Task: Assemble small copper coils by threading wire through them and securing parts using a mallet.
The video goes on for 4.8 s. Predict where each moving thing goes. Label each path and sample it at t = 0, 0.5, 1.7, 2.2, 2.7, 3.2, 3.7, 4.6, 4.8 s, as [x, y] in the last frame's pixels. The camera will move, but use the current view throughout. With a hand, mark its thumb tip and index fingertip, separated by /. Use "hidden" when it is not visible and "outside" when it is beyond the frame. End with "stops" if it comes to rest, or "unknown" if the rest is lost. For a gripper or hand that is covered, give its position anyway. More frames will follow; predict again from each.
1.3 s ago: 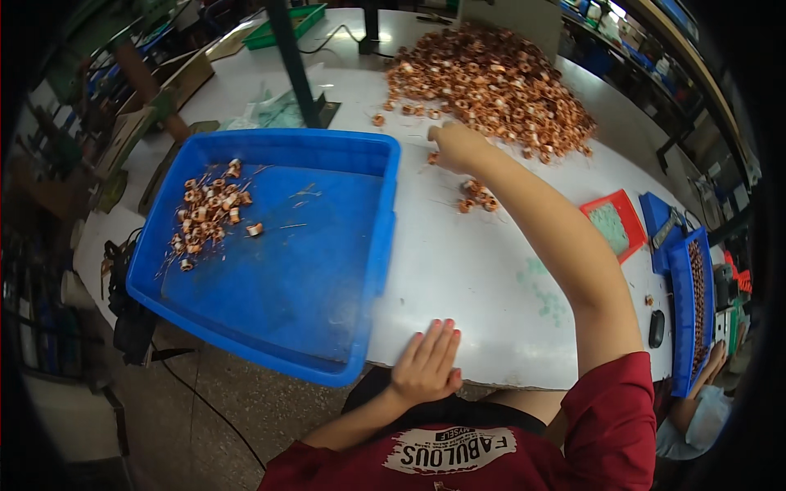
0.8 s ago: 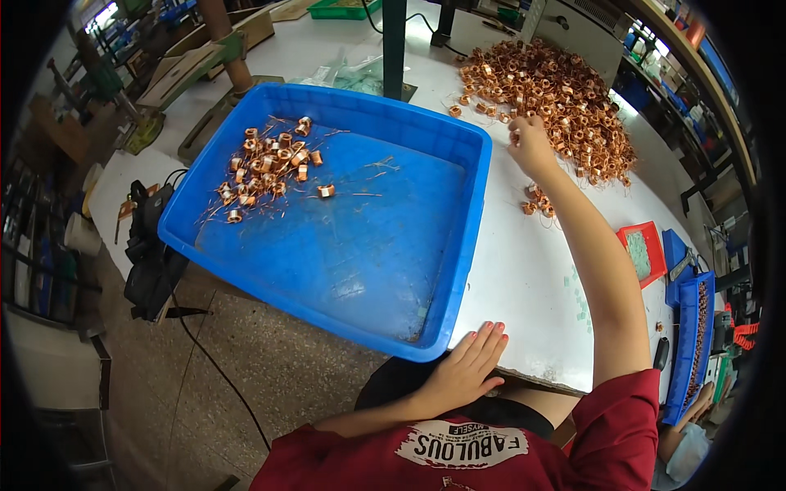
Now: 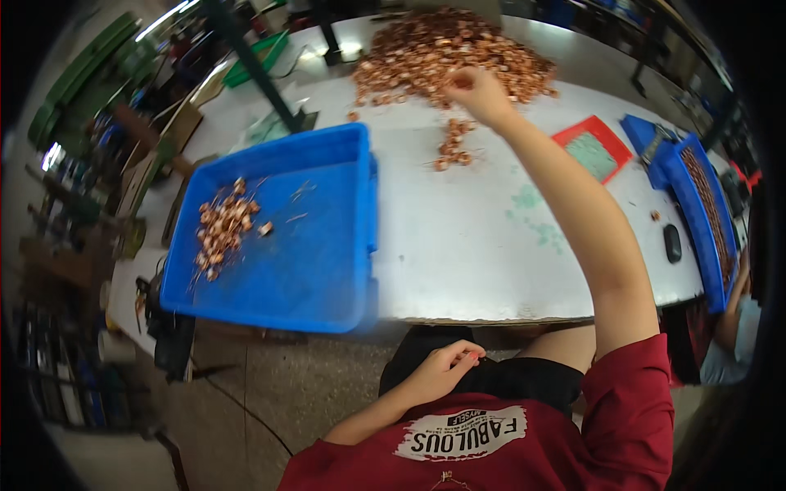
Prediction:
small copper wire coil: [462, 81] [469, 87] [502, 348] [499, 334] [505, 360] [485, 337] [469, 330] [493, 353] [506, 370]
left hand: [473, 365]/[478, 356] [497, 363]/[505, 342] [492, 351]/[510, 331] [491, 347]/[506, 328] [497, 363]/[517, 351] [481, 348]/[493, 318] [461, 333]/[477, 312] [502, 368]/[470, 296] [508, 385]/[481, 314]
right hand: [444, 101]/[444, 94] [457, 89]/[456, 80] [511, 334]/[503, 320] [512, 339]/[512, 334] [496, 322]/[500, 338] [507, 357]/[510, 350] [483, 377]/[488, 369] [528, 334]/[519, 328] [505, 312]/[499, 334]

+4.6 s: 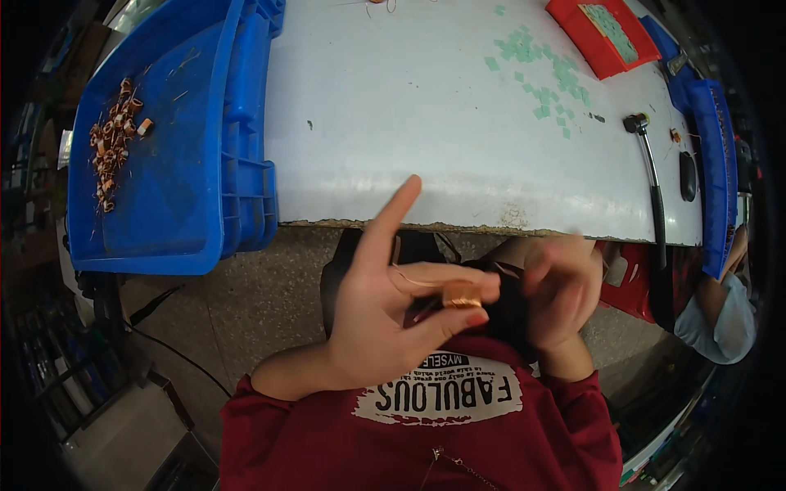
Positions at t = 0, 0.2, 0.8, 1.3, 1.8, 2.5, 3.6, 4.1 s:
small copper wire coil: [462, 296] [481, 319] [482, 339] [463, 317] [402, 263] [389, 237] [388, 240] [502, 286]
left hand: [475, 318]/[425, 190] [482, 340]/[445, 219] [493, 345]/[494, 238] [465, 332]/[462, 255] [437, 286]/[428, 210] [392, 244]/[392, 199] [401, 257]/[374, 198] [496, 295]/[514, 236]
right hand: [524, 270]/[508, 254] [487, 224]/[473, 257] [501, 309]/[506, 342] [510, 254]/[499, 304] [477, 275]/[462, 254] [393, 311]/[389, 291] [440, 297]/[433, 286] [511, 267]/[499, 268]

